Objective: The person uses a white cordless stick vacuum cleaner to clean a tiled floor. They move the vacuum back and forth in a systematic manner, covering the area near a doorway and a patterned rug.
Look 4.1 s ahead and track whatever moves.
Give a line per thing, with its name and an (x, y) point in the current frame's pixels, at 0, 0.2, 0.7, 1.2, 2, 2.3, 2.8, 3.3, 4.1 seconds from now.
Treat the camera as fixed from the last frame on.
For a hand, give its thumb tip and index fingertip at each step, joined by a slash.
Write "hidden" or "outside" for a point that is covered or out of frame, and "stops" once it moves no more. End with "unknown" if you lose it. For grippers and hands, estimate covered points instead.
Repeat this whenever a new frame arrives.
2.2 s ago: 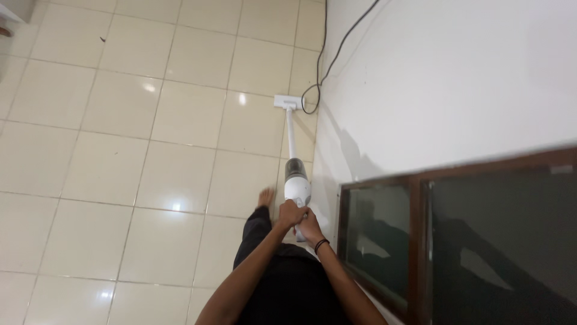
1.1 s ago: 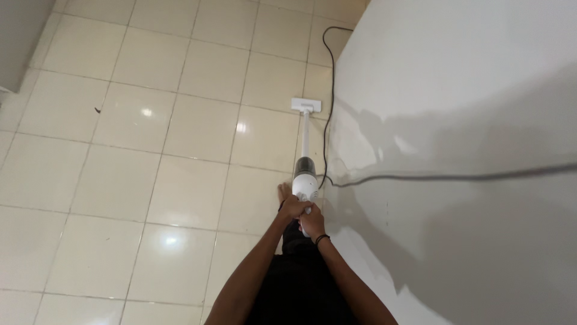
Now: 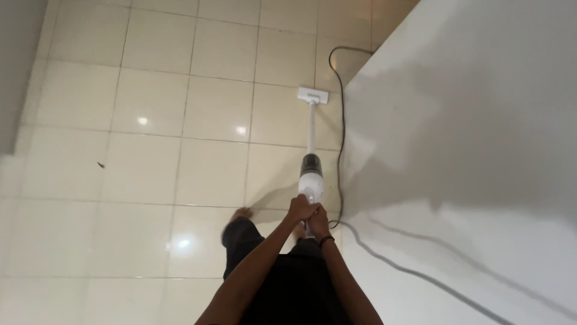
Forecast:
white stick vacuum cleaner: (311, 164) (320, 148) (329, 139) (310, 146) (321, 128) (319, 113) (307, 111) (288, 135) (288, 126)
left hand: (319, 205)/(307, 209) (325, 191)/(309, 185) (333, 181)/(318, 171) (302, 182)/(295, 187) (312, 159)/(309, 168) (311, 147)/(307, 154) (300, 140)/(291, 148) (281, 166)/(276, 173) (278, 153)/(277, 164)
right hand: (309, 208)/(306, 209) (313, 190)/(312, 190) (321, 180)/(319, 179) (293, 185)/(295, 180) (301, 164)/(310, 164) (303, 147)/(302, 149) (291, 142)/(286, 143) (269, 163)/(273, 167) (267, 166)/(277, 163)

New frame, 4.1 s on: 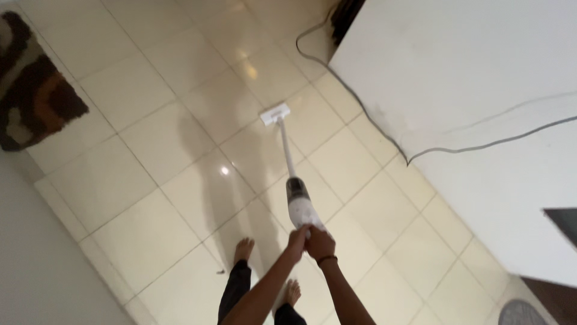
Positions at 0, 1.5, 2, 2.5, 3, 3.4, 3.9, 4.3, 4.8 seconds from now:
white stick vacuum cleaner: (297, 189) (274, 218) (285, 201) (292, 209) (281, 271) (289, 286) (283, 235) (282, 217) (279, 250)
left hand: (309, 222)/(312, 231) (259, 260)/(252, 243) (273, 236)/(274, 241) (282, 242)/(282, 250) (269, 320)/(263, 324) outside (270, 283)/(263, 277) (262, 254)/(258, 254) (258, 292)/(257, 292)
right hand: (305, 239)/(310, 228) (256, 270)/(252, 268) (267, 244)/(269, 240) (269, 257)/(280, 250) outside/(262, 320) outside (264, 278)/(257, 274) (256, 253)/(255, 256) (245, 295)/(256, 296)

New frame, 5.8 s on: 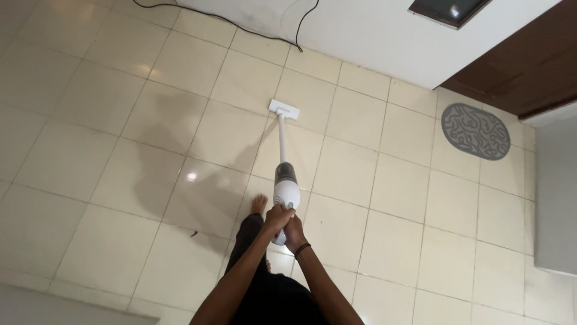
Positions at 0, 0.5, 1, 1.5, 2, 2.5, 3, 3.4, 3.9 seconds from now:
white stick vacuum cleaner: (285, 173) (281, 139) (279, 132) (286, 169) (299, 191) (287, 171) (285, 142) (289, 144) (298, 153)
left hand: (293, 210)/(284, 211) (287, 176)/(283, 180) (279, 167)/(282, 174) (290, 207)/(291, 212) (306, 230)/(295, 232) (294, 214)/(285, 213) (284, 184)/(279, 183) (285, 178)/(290, 184) (296, 188)/(294, 197)
right hand: (285, 210)/(278, 212) (279, 175)/(274, 181) (274, 169)/(279, 177) (284, 211)/(285, 217) (299, 234)/(293, 236) (284, 210)/(278, 216) (276, 187)/(270, 184) (278, 189)/(285, 186) (287, 199)/(291, 194)

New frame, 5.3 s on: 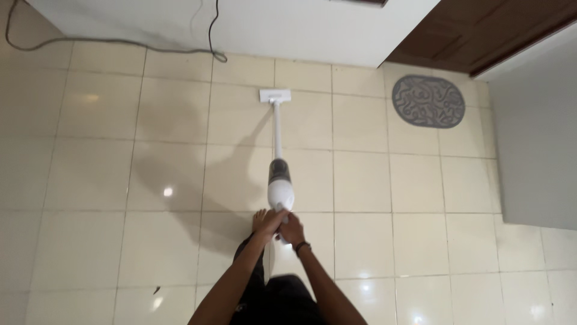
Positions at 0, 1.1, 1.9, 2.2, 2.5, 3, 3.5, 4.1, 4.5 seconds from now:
white stick vacuum cleaner: (279, 170) (291, 205) (298, 191) (303, 166) (300, 151) (302, 160) (331, 207) (318, 198) (309, 163)
left hand: (288, 212)/(284, 217) (299, 245)/(287, 251) (303, 234)/(296, 232) (308, 205)/(306, 206) (301, 181)/(306, 191) (303, 187)/(310, 201) (347, 244)/(342, 253) (330, 239)/(320, 239) (314, 197)/(315, 202)
right hand: (278, 224)/(279, 215) (283, 262)/(291, 252) (298, 236)/(293, 232) (302, 208)/(300, 210) (297, 192)/(299, 194) (300, 204)/(308, 200) (344, 253)/(340, 258) (319, 244)/(317, 243) (306, 206)/(309, 205)

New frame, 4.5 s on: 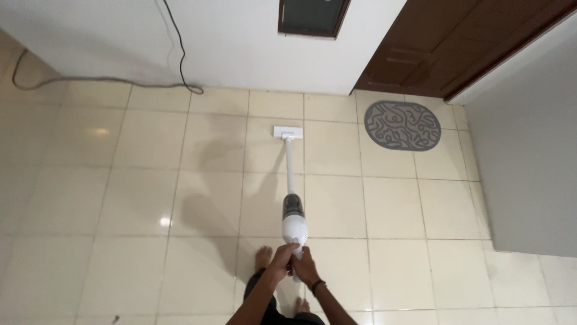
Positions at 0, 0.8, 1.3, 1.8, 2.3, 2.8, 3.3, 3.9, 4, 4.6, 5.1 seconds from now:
white stick vacuum cleaner: (292, 205) (315, 218) (335, 273) (342, 268) (346, 240) (359, 204) (341, 228) (365, 281) (371, 294) (383, 291) (387, 255)
left hand: (299, 240)/(301, 245) (325, 246)/(326, 254) (339, 314)/(338, 315) (350, 314)/(344, 308) (352, 285)/(346, 281) (351, 247)/(346, 243) (339, 272)/(335, 270) (350, 322)/(347, 322) outside outside (380, 301)/(376, 300)
right hand: (291, 251)/(295, 249) (312, 264)/(325, 256) (337, 322)/(330, 319) (354, 315)/(337, 308) (353, 285)/(339, 277) (360, 245)/(360, 245) (345, 289)/(344, 266) outside/(364, 317) outside outside (400, 309)/(401, 300)

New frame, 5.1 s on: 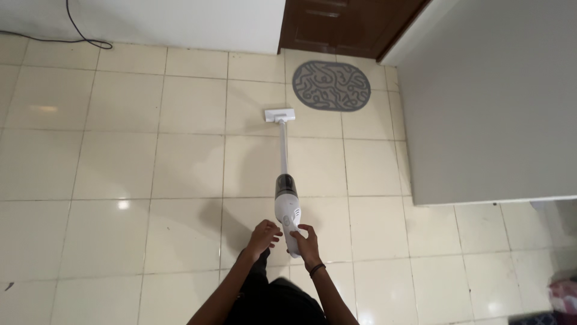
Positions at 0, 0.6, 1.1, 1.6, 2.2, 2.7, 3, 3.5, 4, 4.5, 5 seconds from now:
white stick vacuum cleaner: (286, 185) (301, 151) (312, 135) (310, 131) (306, 153) (302, 210) (326, 218) (319, 202) (315, 170) (308, 159) (321, 160)
left hand: (277, 227)/(276, 228) (285, 201)/(286, 205) (298, 177)/(297, 180) (293, 186)/(291, 188) (297, 202)/(298, 203) (309, 242)/(295, 237) (347, 263)/(327, 246) (328, 236)/(318, 229) (318, 207)/(310, 205) (318, 200)/(306, 199) (333, 206)/(325, 208)
right hand: (292, 231)/(299, 226) (318, 190)/(311, 194) (322, 171)/(320, 174) (318, 166)/(318, 169) (318, 200)/(319, 202) (312, 269)/(319, 256) (342, 278)/(347, 270) (331, 245)/(318, 241) (318, 214)/(314, 211) (303, 205)/(309, 200) (315, 209)/(323, 205)

